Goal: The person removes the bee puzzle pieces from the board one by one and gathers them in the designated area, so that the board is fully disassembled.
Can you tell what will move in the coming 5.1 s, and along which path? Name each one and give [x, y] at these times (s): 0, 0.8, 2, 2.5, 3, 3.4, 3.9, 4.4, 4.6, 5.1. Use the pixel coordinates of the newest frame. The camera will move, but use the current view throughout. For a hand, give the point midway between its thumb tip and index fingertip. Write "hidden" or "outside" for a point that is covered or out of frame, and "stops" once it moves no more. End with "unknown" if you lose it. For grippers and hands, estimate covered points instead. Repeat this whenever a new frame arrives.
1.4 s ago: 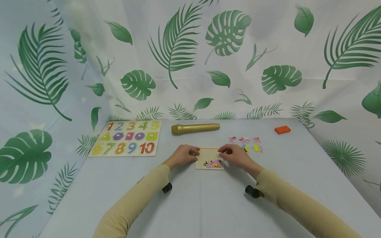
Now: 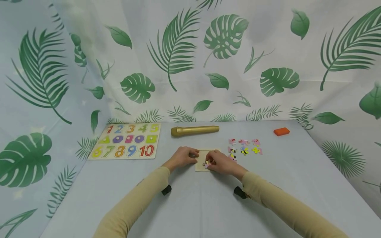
pink puzzle piece with black and yellow bee markings: [206, 164] [206, 163] [207, 163] [209, 160] [232, 153] [245, 152] [245, 159] stops
right hand: [213, 163] [211, 163] [213, 163] [216, 157] [239, 151] [253, 152] [251, 158] stops

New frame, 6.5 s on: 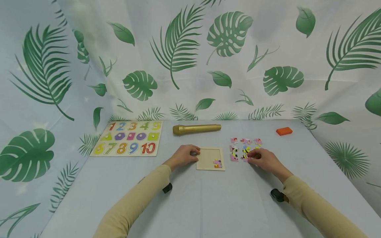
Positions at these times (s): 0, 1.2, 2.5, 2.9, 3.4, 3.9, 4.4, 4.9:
pink corner puzzle piece with orange patch: [218, 163] [218, 163] [217, 163] [217, 163] [217, 163] [218, 162] [217, 163] [224, 157]
right hand: [254, 159] [234, 152] [222, 162] [221, 164] [221, 164] [221, 163] [221, 163] [228, 156]

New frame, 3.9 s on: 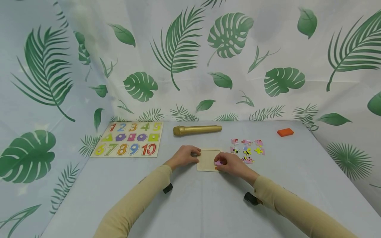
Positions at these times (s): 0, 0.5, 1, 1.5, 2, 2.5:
pink corner puzzle piece with orange patch: [218, 163] [218, 164] [225, 158] [258, 156] [264, 161] hidden
right hand: [222, 164] [222, 164] [229, 157] [261, 153] [267, 159] unknown

